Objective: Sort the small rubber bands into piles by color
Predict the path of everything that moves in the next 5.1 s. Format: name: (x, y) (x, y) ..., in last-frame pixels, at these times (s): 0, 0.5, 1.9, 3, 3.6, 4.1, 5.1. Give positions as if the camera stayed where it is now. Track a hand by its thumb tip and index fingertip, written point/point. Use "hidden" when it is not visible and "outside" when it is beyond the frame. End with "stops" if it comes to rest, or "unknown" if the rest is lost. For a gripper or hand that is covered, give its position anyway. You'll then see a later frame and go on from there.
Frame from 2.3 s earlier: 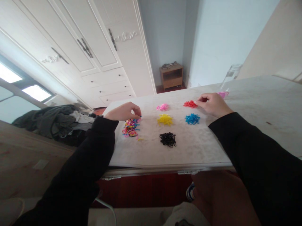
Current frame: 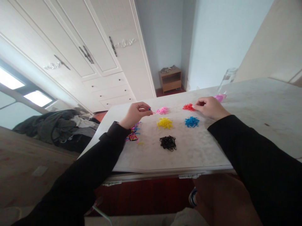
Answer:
blue rubber band: (150, 109) (156, 109) (168, 119) (181, 106) (192, 112) hidden hidden
black rubber band: (152, 112) (156, 110) (168, 121) (174, 138) hidden hidden hidden
left hand: (153, 113)/(149, 110) (160, 110)/(154, 109) (170, 124)/(167, 113) (172, 140)/(175, 141) (170, 141)/(175, 141) (155, 113)/(155, 114) (140, 122)/(141, 120)
right hand: (192, 107)/(196, 109) (192, 107)/(196, 110) (168, 122)/(165, 121) (186, 107)/(186, 109) (194, 111)/(196, 113) (197, 114)/(196, 117) (193, 113)/(195, 116)

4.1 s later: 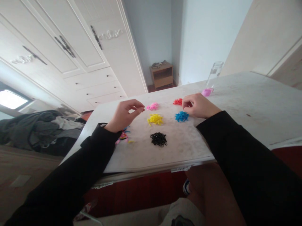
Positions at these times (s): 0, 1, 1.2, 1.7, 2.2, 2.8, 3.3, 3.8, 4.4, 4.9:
yellow rubber band: (132, 141) (132, 141) (132, 141) (132, 141) (132, 141) (132, 141) (132, 143) (135, 132) (145, 121) (151, 122)
left hand: (144, 109)/(144, 110) (130, 119)/(131, 117) (129, 116)/(129, 112) (123, 115)/(122, 113) (121, 114)/(121, 112) (130, 124)/(131, 119) (134, 146)/(138, 142) (138, 135)/(135, 131) (146, 125)/(140, 121) (153, 125)/(147, 120)
right hand: (186, 109)/(186, 111) (183, 108)/(185, 110) (183, 108)/(185, 110) (182, 107)/(185, 111) (182, 108)/(186, 111) (182, 108)/(186, 110) (180, 108)/(185, 111) (181, 108)/(185, 111) (178, 109)/(183, 112) (152, 126)/(152, 126)

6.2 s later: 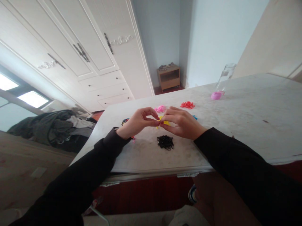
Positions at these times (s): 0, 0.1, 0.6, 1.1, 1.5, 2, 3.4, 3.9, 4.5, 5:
left hand: (161, 124)/(157, 119) (161, 125)/(157, 119) (161, 128)/(158, 120) (162, 130)/(159, 122) (161, 127)/(156, 119) (160, 126)/(155, 119) (153, 112)/(153, 107) (136, 115)/(135, 114) (130, 119)/(132, 119) (131, 119)/(134, 117)
right hand: (160, 125)/(160, 125) (160, 125)/(159, 125) (163, 126)/(161, 130) (162, 128)/(162, 132) (182, 114)/(182, 117) (192, 113)/(194, 114) (194, 111)/(198, 115) (194, 111)/(198, 115) (193, 111)/(199, 116) (192, 112)/(198, 116)

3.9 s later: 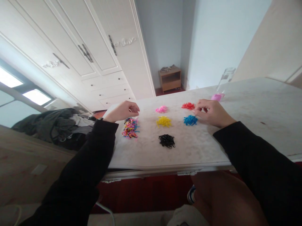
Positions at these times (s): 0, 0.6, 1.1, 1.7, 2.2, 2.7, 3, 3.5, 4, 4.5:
left hand: (138, 115)/(138, 113) (133, 118)/(135, 118) (133, 118)/(136, 116) (134, 117)/(136, 113) (130, 115)/(132, 111) (130, 118)/(132, 116) (129, 117)/(131, 116) (133, 118)/(131, 120) stops

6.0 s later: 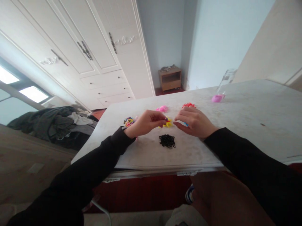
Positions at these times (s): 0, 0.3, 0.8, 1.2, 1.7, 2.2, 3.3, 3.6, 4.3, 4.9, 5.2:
red rubber band: (167, 121) (168, 121) (170, 122) (196, 100) hidden hidden hidden hidden hidden hidden hidden
blue rubber band: (167, 119) (168, 119) (169, 121) (167, 122) (167, 121) (170, 120) (191, 113) hidden hidden hidden hidden
pink rubber band: (166, 121) (167, 121) (168, 123) (166, 123) (166, 123) (167, 121) (158, 112) hidden hidden hidden hidden
left hand: (168, 124)/(166, 122) (172, 125)/(168, 121) (172, 126)/(167, 124) (169, 125)/(167, 124) (169, 125)/(168, 124) (170, 124)/(167, 123) (157, 115)/(158, 114) (158, 116)/(161, 110) (141, 108)/(141, 110) (137, 120)/(136, 121) (136, 119)/(137, 119)
right hand: (173, 122)/(175, 123) (171, 125)/(172, 125) (173, 123)/(174, 126) (198, 102)/(198, 104) (187, 106)/(189, 110) (174, 119)/(174, 123) (191, 113)/(192, 115) stops

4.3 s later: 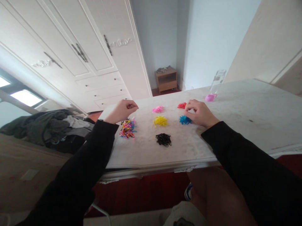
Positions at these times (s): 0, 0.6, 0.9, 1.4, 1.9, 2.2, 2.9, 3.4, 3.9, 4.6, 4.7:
small bunch of mixed rubber bands: hidden hidden hidden hidden hidden (133, 117) (131, 121) (131, 121) (144, 122) (159, 123) (159, 123)
left hand: (138, 109)/(137, 111) (134, 121)/(133, 122) (133, 120)/(134, 120) (134, 119)/(133, 117) (135, 122)/(135, 120) (133, 118)/(135, 117) (132, 124)/(133, 120) (132, 125)/(134, 120) (145, 123)/(145, 116) (162, 126)/(159, 118) (162, 126)/(159, 118)
right hand: (185, 113)/(187, 115) (184, 113)/(187, 115) (184, 113)/(187, 116) (185, 113)/(187, 116) (185, 113)/(187, 116) (185, 113)/(187, 117) (184, 114)/(187, 117) (185, 113)/(187, 116) (182, 114)/(184, 117) (164, 124)/(165, 127) (165, 124)/(165, 127)

